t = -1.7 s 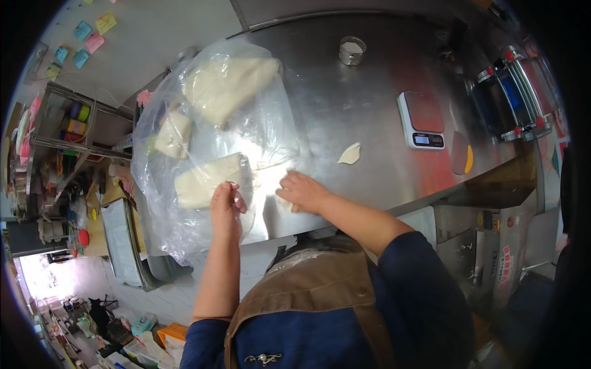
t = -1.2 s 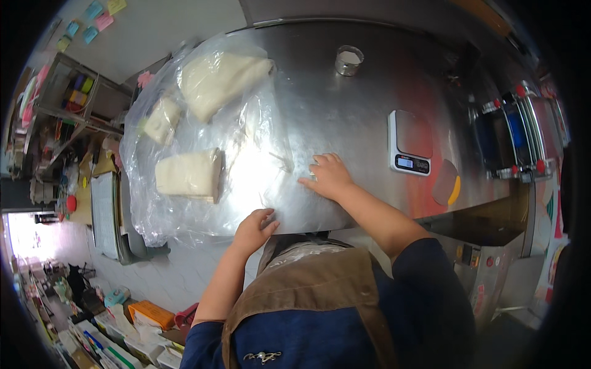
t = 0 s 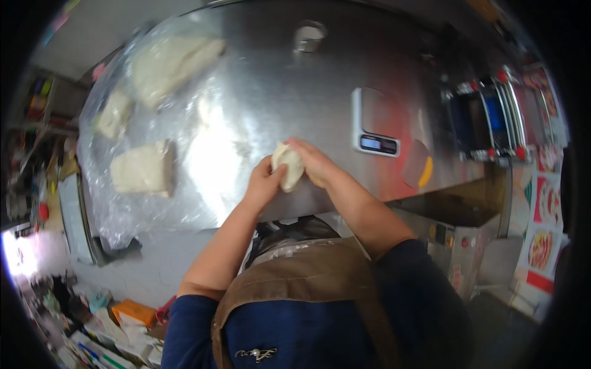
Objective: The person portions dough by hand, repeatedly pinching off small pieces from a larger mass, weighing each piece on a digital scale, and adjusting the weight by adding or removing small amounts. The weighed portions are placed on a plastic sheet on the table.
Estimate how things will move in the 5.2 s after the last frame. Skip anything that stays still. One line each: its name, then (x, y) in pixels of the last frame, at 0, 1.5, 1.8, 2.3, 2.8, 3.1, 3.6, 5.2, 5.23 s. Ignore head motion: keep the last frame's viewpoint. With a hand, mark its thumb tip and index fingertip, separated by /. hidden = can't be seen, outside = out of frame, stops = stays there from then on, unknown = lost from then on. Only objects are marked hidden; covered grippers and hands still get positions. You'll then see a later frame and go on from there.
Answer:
small dough lump: (288, 167) (292, 156) (262, 156) (251, 224) (236, 207) (221, 191) (236, 228) (338, 113) (337, 115)
left hand: (287, 167)/(284, 158) (298, 157)/(284, 156) (261, 173)/(237, 147) (260, 245)/(244, 218) (217, 172)/(222, 182) (198, 164)/(206, 155) (229, 176)/(221, 205) (286, 167)/(279, 157) (285, 170)/(278, 160)
right hand: (291, 138)/(282, 146) (302, 149)/(286, 147) (279, 126)/(265, 137) (227, 165)/(208, 179) (237, 162)/(208, 171) (211, 221)/(206, 187) (222, 220)/(217, 203) (338, 126)/(338, 102) (338, 126)/(337, 102)

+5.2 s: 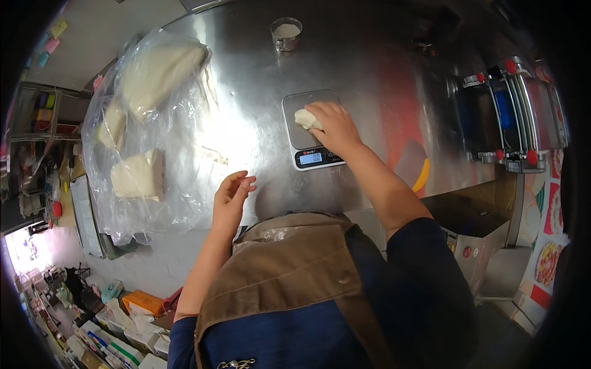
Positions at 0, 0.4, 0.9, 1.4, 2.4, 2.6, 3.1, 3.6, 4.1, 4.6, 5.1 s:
small dough lump: (309, 119) (316, 122) (316, 122) (314, 121) (240, 215) (220, 233) (221, 190) (311, 118) (314, 111) stops
smaller dough lump: hidden hidden hidden hidden hidden hidden hidden (210, 210) (239, 202) (274, 197) (283, 199)
left hand: (247, 180)/(245, 169) (273, 194)/(269, 181) (280, 200)/(275, 187) (281, 202)/(275, 187) (229, 198)/(228, 194) (211, 203)/(226, 189) (208, 183)/(208, 183) (206, 211)/(226, 207) (255, 197)/(248, 195) (285, 206)/(271, 186) (288, 210)/(282, 181)
right hand: (310, 130)/(308, 105) (356, 120)/(359, 105) (345, 127)/(346, 110) (319, 138)/(319, 106) (226, 190)/(222, 195) (204, 224)/(205, 217) (221, 199)/(224, 186) (302, 127)/(312, 111) (343, 105)/(348, 92) (293, 198)/(288, 185) (286, 206)/(282, 195)

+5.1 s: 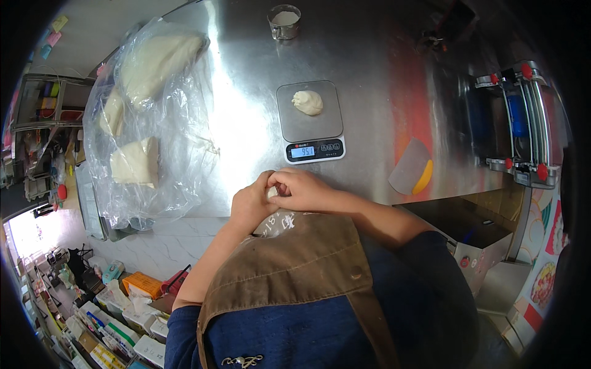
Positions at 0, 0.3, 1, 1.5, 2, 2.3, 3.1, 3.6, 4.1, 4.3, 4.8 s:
small dough lump: (307, 102) (307, 102) (307, 102) (307, 102) (307, 102) (307, 102) (303, 104) (293, 126) (285, 161) (280, 168) (277, 161)
smaller dough lump: (272, 193) (274, 192) (274, 186) (268, 192) (262, 198) (256, 198) (242, 212) hidden hidden hidden (255, 188)
left hand: (277, 203)/(273, 173) (278, 203)/(272, 188) (276, 191)/(268, 185) (282, 193)/(273, 193) (258, 174)/(275, 174) (255, 180)/(260, 175) (240, 190)/(246, 189) (263, 154)/(262, 149) (279, 165)/(270, 161) (275, 170)/(263, 171) (261, 167)/(261, 152)
right hand: (273, 200)/(271, 188) (275, 196)/(275, 189) (276, 190)/(278, 185) (282, 186)/(282, 184) (274, 204)/(262, 187) (281, 185)/(275, 180) (297, 111)/(292, 87) (289, 139)/(285, 111) (286, 173)/(268, 143) (279, 180)/(260, 153) (265, 177)/(260, 151)

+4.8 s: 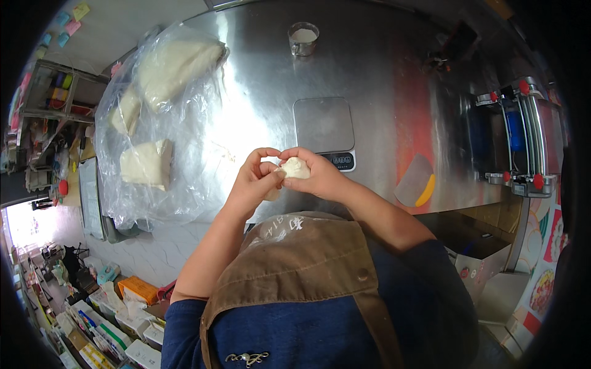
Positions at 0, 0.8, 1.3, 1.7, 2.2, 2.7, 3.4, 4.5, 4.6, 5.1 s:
small dough lump: (295, 169) (299, 181) (325, 138) (323, 128) stops
smaller dough lump: (272, 194) (245, 200) (225, 205) (237, 212) (246, 210) (240, 207) hidden (181, 197) (189, 200) (216, 203)
left hand: (280, 174)/(280, 160) (281, 188)/(280, 178) (224, 171)/(240, 173) (241, 188)/(250, 179) (248, 183)/(258, 178) (234, 185)/(243, 194) (278, 169)/(273, 170) (168, 178)/(174, 154) (177, 179)/(183, 161) (198, 166)/(204, 189)
right hand: (283, 184)/(278, 159) (295, 195)/(287, 166) (315, 151)/(317, 130) (336, 118)/(343, 102) (387, 136)/(381, 133) (361, 135)/(357, 131) (317, 140)/(314, 115) (314, 139)/(314, 118) (316, 134)/(315, 114) (368, 117)/(368, 107)

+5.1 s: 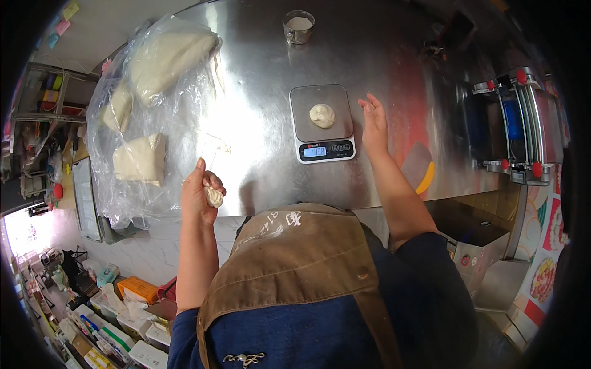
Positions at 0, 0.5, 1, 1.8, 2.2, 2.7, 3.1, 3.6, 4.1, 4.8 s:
small dough lump: (322, 115) (322, 115) (322, 115) (322, 115) (319, 115) (318, 114) (206, 121) (108, 144) (106, 142) (103, 140)
smaller dough lump: (213, 196) (211, 193) (246, 188) (233, 209) hidden hidden hidden hidden hidden hidden
clear plastic sheet: (158, 125) (158, 125) (158, 125) (158, 125) (158, 125) (158, 125) (130, 135) (136, 136) (137, 135) (122, 139)
left hand: (193, 158)/(200, 182) (188, 161)/(203, 184) (232, 168)/(247, 158) (236, 168)/(237, 191) (230, 175)/(228, 190) (212, 186)/(208, 190) (166, 165)/(177, 171) (140, 204)/(136, 192) (150, 238)/(157, 237) (118, 195)/(123, 213)
right hand: (366, 104)/(366, 94) (352, 108)/(353, 96) (287, 162)/(284, 152) (316, 129)/(315, 128) (325, 124)/(324, 120) (312, 116)/(313, 105) (213, 176)/(215, 169) (106, 143)/(108, 139) (111, 144)/(103, 136) (157, 158)/(162, 148)

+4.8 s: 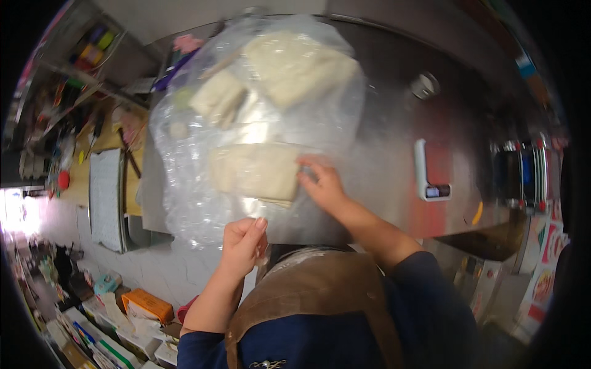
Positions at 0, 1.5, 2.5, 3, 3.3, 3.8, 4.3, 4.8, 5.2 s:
folded rectangular dough slab: (256, 172) (258, 180) (355, 217) (349, 210) (349, 209) (345, 200) (350, 221) (347, 209) (342, 202)
clear plastic sheet: (257, 138) (246, 116) (259, 138) stops
left hand: (261, 217)/(262, 241) (259, 166)/(241, 156) (340, 229)/(343, 205) (343, 213)/(328, 196) (338, 216)/(326, 199) (331, 187)/(319, 185) (350, 221)/(335, 200) (351, 201)/(341, 183) (343, 178)/(332, 173)
right hand: (299, 174)/(297, 163) (270, 181)/(275, 152) (373, 231)/(371, 203) (357, 213)/(362, 197) (363, 214)/(365, 196) (353, 213)/(362, 182) (362, 211)/(362, 199) (355, 204)/(356, 185) (355, 178)/(356, 175)

